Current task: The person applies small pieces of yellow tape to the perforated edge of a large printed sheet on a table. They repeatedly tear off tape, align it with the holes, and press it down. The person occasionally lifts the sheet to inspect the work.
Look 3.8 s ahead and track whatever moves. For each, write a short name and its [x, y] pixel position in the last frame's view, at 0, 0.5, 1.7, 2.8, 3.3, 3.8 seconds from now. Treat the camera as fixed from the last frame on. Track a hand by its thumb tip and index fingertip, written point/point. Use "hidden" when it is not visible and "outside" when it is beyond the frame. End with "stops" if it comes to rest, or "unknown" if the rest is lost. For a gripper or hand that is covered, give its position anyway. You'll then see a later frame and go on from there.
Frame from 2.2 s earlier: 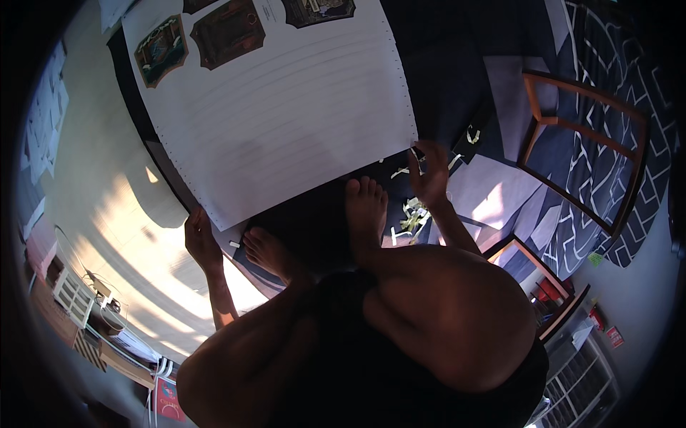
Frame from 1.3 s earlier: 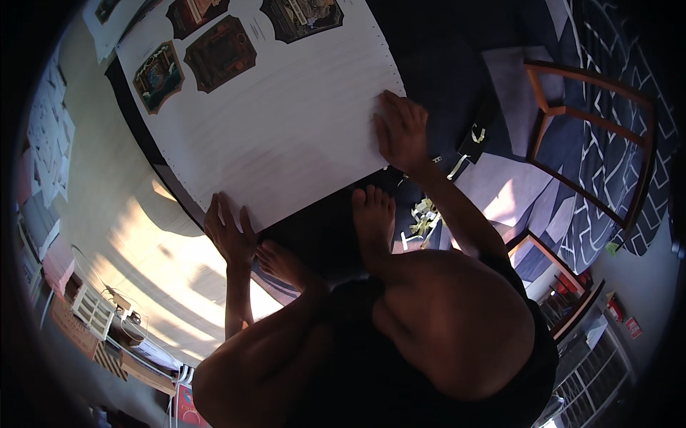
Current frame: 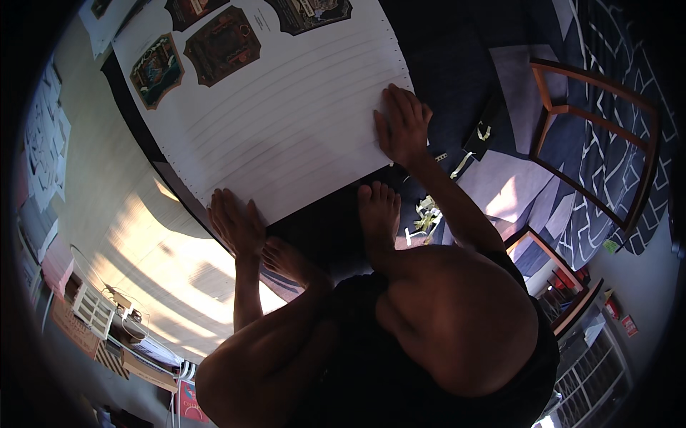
white tape strip with black dots and yellow backing: hidden hidden hidden hidden [316, 199] [290, 137]
white tape strip with black dots: hidden hidden hidden [429, 156] [319, 245] [376, 198]
left hand: [251, 202]/[225, 190] [251, 202]/[225, 190] [202, 210]/[187, 200] [195, 212]/[183, 202] [297, 218]/[302, 190] [296, 193]/[299, 185]
right hand: [379, 115]/[387, 93] [378, 114]/[387, 92] [420, 79]/[423, 65] [429, 157]/[432, 154] [345, 237]/[328, 234] [398, 207]/[393, 197]

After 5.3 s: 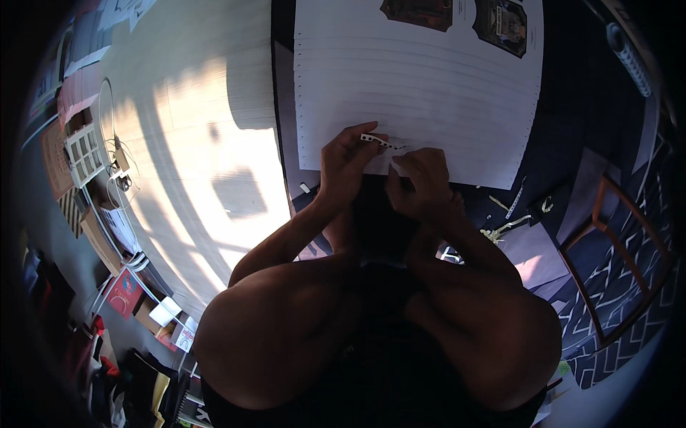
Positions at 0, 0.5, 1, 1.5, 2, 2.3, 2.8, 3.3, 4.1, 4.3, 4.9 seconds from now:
white tape strip with black dots and yellow backing: [381, 142] [390, 157] [389, 156] [377, 145] [395, 158] [393, 159] [403, 171] [402, 172] [405, 166] [401, 161] [403, 158]
left hand: [376, 144]/[375, 124] [389, 169]/[389, 128] [390, 155]/[380, 133] [374, 138]/[358, 122] [393, 167]/[403, 152] [395, 170]/[402, 165] [395, 170]/[399, 165] [393, 171]/[398, 166] [399, 158]/[398, 147] [394, 159]/[395, 154] [395, 164]/[397, 153]
right hand: [396, 167]/[398, 160] [398, 164]/[396, 153] [404, 153]/[401, 143] [408, 173]/[402, 169] [411, 171]/[405, 169] [412, 170]/[405, 168] [411, 173]/[406, 173] [410, 170]/[405, 167] [407, 174]/[421, 155] [412, 168]/[419, 155] [414, 164]/[415, 159]

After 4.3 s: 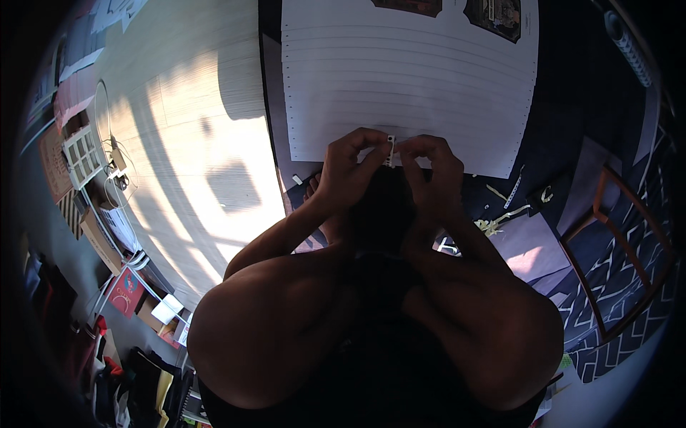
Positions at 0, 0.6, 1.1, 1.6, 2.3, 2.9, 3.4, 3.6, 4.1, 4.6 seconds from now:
white tape strip with black dots and yellow backing: [391, 150] [393, 146] [389, 151] [379, 157] [383, 160] [389, 159] [388, 158] [389, 158] [387, 154] [368, 155]
left hand: [384, 148]/[386, 143] [386, 153]/[388, 141] [387, 155]/[391, 144] [387, 155]/[392, 144] [389, 162]/[397, 144] [387, 163]/[398, 148] [385, 163]/[395, 148] [387, 163]/[397, 148] [376, 141]/[376, 142] [358, 125]/[357, 122]
right hand: [403, 156]/[410, 142] [405, 152]/[405, 147] [404, 153]/[403, 151] [403, 152]/[401, 150] [406, 152]/[398, 153] [406, 154]/[398, 155] [408, 152]/[398, 154] [409, 152]/[397, 154] [398, 164]/[397, 164] [402, 204]/[406, 202]

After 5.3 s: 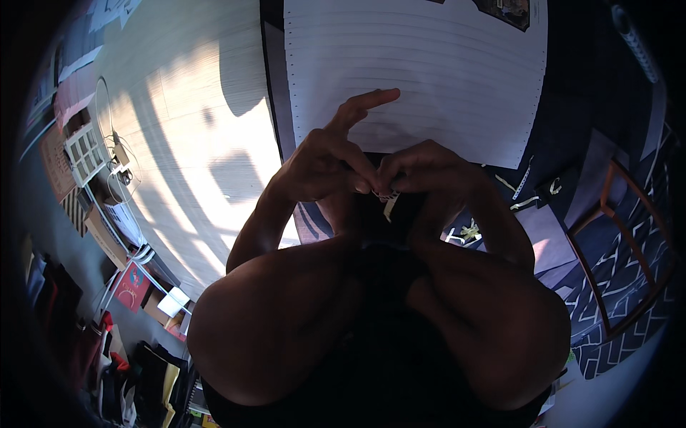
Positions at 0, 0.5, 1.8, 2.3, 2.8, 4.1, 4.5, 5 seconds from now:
white tape strip with black dots and yellow backing: [388, 199] [384, 180] [305, 26] [305, 16] [310, 15] [307, 24] [310, 27] [304, 30]
left hand: [369, 201]/[370, 186] [356, 182]/[373, 158] [293, 38]/[281, 18] [293, 36]/[280, 15] [296, 35]/[288, 14] [293, 39]/[284, 16] [294, 46]/[294, 25] [291, 47]/[288, 29]
right hand: [401, 191]/[382, 193] [398, 184]/[397, 184] [312, 30]/[314, 36] [313, 14]/[322, 20] [320, 13]/[327, 17] [317, 23]/[324, 27] [315, 26]/[324, 30] [312, 30]/[321, 32]

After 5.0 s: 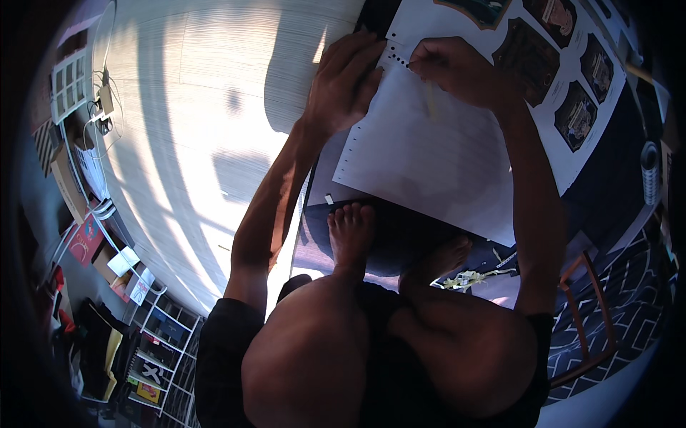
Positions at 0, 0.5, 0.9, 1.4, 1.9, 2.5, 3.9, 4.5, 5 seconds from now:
white tape strip with black dots and yellow backing: [402, 60] [407, 60] [390, 73] [393, 72] [386, 83] [385, 90] hidden [410, 150] [429, 173]
left hand: [378, 71]/[386, 48] [380, 75]/[389, 56] [372, 82]/[376, 58] [376, 89]/[384, 71] [361, 96]/[372, 74] [362, 105]/[369, 80] [373, 115]/[377, 90] [387, 141]/[389, 120] [405, 154]/[397, 132]
right hand: [413, 67]/[417, 71] [418, 64]/[419, 67] [400, 76]/[401, 77] [402, 73]/[406, 74] [395, 86]/[395, 89] [393, 92]/[395, 91] [398, 99]/[404, 94] [416, 173]/[406, 142] [425, 180]/[421, 150]

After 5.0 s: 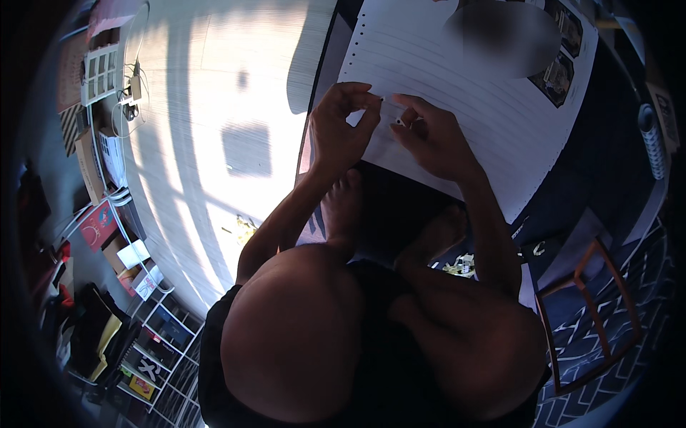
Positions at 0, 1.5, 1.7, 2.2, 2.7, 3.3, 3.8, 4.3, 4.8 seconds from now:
white tape strip with black dots and yellow backing: [400, 122] [354, 98] [353, 92] [357, 73] hidden hidden hidden hidden hidden
left hand: [376, 105]/[366, 86] [347, 114]/[341, 86] [343, 110]/[335, 82] [343, 96]/[340, 74] [346, 99]/[351, 74] [352, 97]/[351, 76] [351, 97]/[352, 77] [342, 102]/[341, 80] [393, 116]/[400, 101]
right hand: [396, 126]/[391, 103] [367, 109]/[367, 100] [363, 101]/[363, 91] [363, 80]/[362, 75] [362, 74]/[365, 72] [384, 31]/[368, 14] [382, 28]/[369, 12] [435, 105]/[437, 102] [417, 123]/[421, 120]

